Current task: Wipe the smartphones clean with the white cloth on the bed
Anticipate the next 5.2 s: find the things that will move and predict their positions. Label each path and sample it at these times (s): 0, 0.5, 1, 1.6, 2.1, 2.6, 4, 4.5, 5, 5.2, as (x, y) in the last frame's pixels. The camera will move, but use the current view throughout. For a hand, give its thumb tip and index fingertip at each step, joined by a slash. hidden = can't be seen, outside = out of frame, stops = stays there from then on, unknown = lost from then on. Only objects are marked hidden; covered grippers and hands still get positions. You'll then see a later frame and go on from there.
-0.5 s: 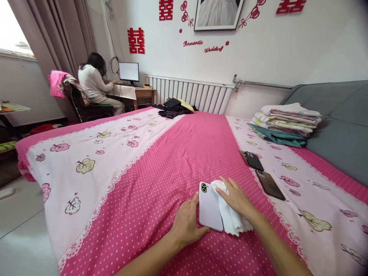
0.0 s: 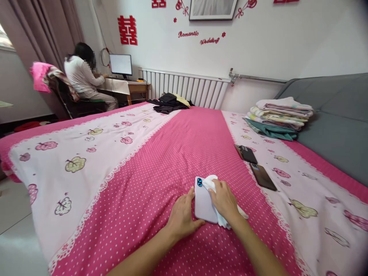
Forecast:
white cloth: (221, 205) (233, 232) (233, 202) (218, 219) (241, 254) (224, 216) (224, 210) (222, 209) stops
left hand: (202, 223)/(195, 188) (203, 219)/(196, 187) (203, 218)/(195, 184) (203, 219)/(191, 182) (202, 216)/(191, 183) (202, 217)/(193, 184) unknown
right hand: (212, 188)/(212, 181) (220, 210)/(212, 202) (223, 181)/(218, 170) (204, 192)/(197, 190) (217, 229)/(204, 222) (224, 199)/(219, 188) (228, 198)/(229, 188) stops

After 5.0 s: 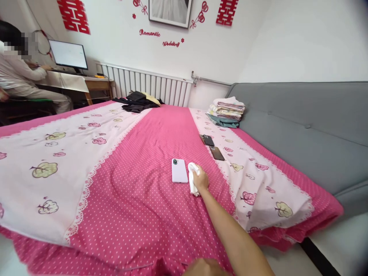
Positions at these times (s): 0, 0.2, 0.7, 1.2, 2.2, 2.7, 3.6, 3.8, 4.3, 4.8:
white cloth: (193, 179) (193, 179) (193, 177) (193, 177) (193, 175) (185, 167) (201, 191) (204, 163) (199, 163) (199, 163)
right hand: (195, 171)/(196, 165) (195, 171)/(196, 165) (195, 169)/(196, 164) (195, 169)/(195, 164) (193, 166)/(192, 160) (181, 162)/(176, 156) (196, 182)/(184, 174) (202, 159)/(197, 149) (198, 165)/(197, 157) (198, 165)/(197, 157)

